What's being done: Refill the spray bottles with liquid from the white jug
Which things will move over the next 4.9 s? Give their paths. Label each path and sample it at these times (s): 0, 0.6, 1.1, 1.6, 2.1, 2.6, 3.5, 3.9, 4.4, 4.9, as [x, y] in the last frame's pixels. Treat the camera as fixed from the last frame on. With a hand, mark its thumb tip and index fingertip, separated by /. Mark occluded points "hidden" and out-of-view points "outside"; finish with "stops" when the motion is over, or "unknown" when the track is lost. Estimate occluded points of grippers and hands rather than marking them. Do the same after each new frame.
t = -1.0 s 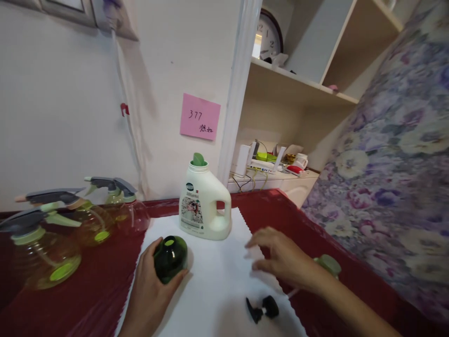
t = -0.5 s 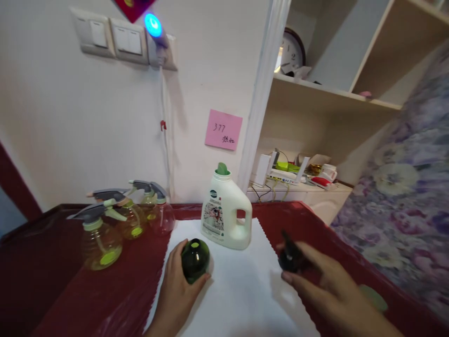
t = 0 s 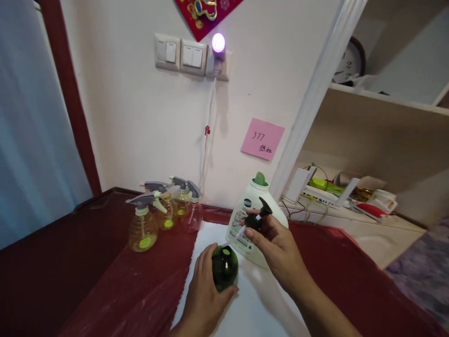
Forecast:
black pump head: [257, 216] [235, 238] [226, 243] [227, 242] [227, 241] [228, 245] [230, 249] [229, 248] [226, 246] [226, 245]
right hand: [247, 227]/[248, 213] [227, 248]/[227, 242] [226, 257]/[227, 237] [228, 252]/[228, 251] [227, 250]/[228, 245] [228, 256]/[228, 247] [227, 259]/[237, 232] [224, 260]/[237, 229] [228, 256]/[234, 229] [226, 255]/[233, 234]

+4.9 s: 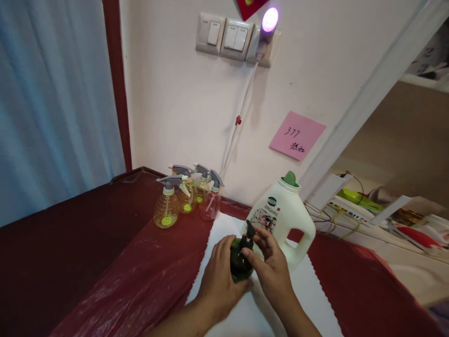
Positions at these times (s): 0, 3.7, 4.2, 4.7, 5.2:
dark green round bottle: [241, 260] [409, 281] stops
black pump head: [248, 237] [374, 245] stops
yellow ribbed spray bottle: [166, 210] [166, 210] [164, 209] [220, 232] [268, 298]
grey and pale green spray trigger head: [171, 182] [171, 182] [171, 181] [238, 203] [357, 302]
left hand: [244, 276]/[235, 238] [126, 275]/[139, 250] [175, 209]/[159, 188] [232, 240]/[217, 208] [262, 313]/[273, 265]

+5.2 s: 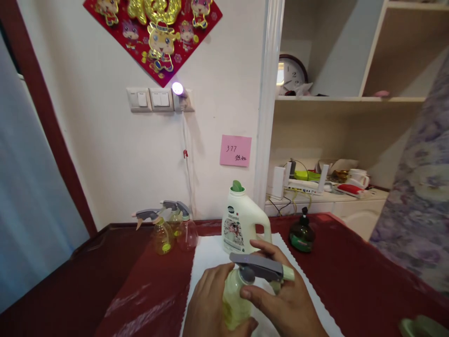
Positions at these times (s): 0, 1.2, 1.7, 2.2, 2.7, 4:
yellow ribbed spray bottle: [237, 300] [234, 294] [234, 292] [231, 289] [225, 284] [222, 282]
grey and pale green spray trigger head: [260, 268] [248, 257] [243, 241] [276, 241] [345, 251] [317, 264]
left hand: [237, 316]/[235, 269] [236, 296]/[227, 265] [243, 302]/[231, 266] [238, 302]/[227, 265] [237, 290]/[221, 261] [232, 285]/[215, 261]
right hand: [244, 290]/[249, 244] [237, 264]/[257, 236] [246, 262]/[245, 227] [278, 260]/[291, 224] [343, 255]/[347, 249] [303, 248]/[301, 237]

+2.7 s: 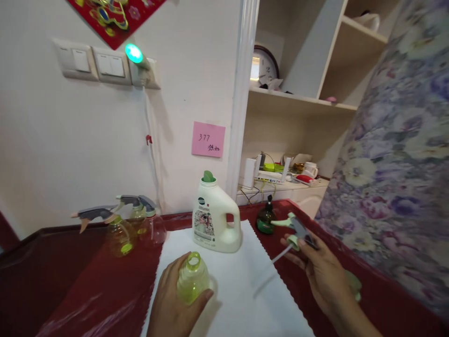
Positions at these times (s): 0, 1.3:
grey and pale green spray trigger head: [297, 231] [276, 246]
right hand: [296, 235]/[299, 229] [266, 233]/[265, 223]

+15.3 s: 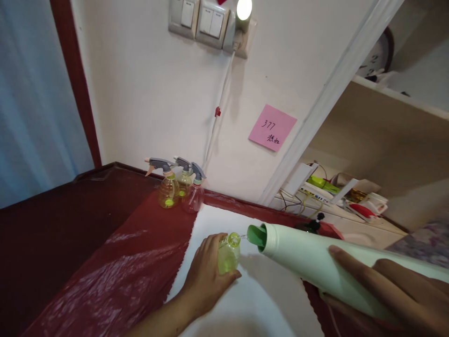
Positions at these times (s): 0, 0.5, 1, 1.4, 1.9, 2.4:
white detergent jug: hidden hidden [309, 271] [331, 262] [267, 213] [262, 212]
left hand: [233, 272]/[227, 238] [234, 272]/[228, 237] [232, 268]/[227, 236] [231, 262]/[223, 233] [233, 259]/[219, 230] [234, 257]/[219, 229]

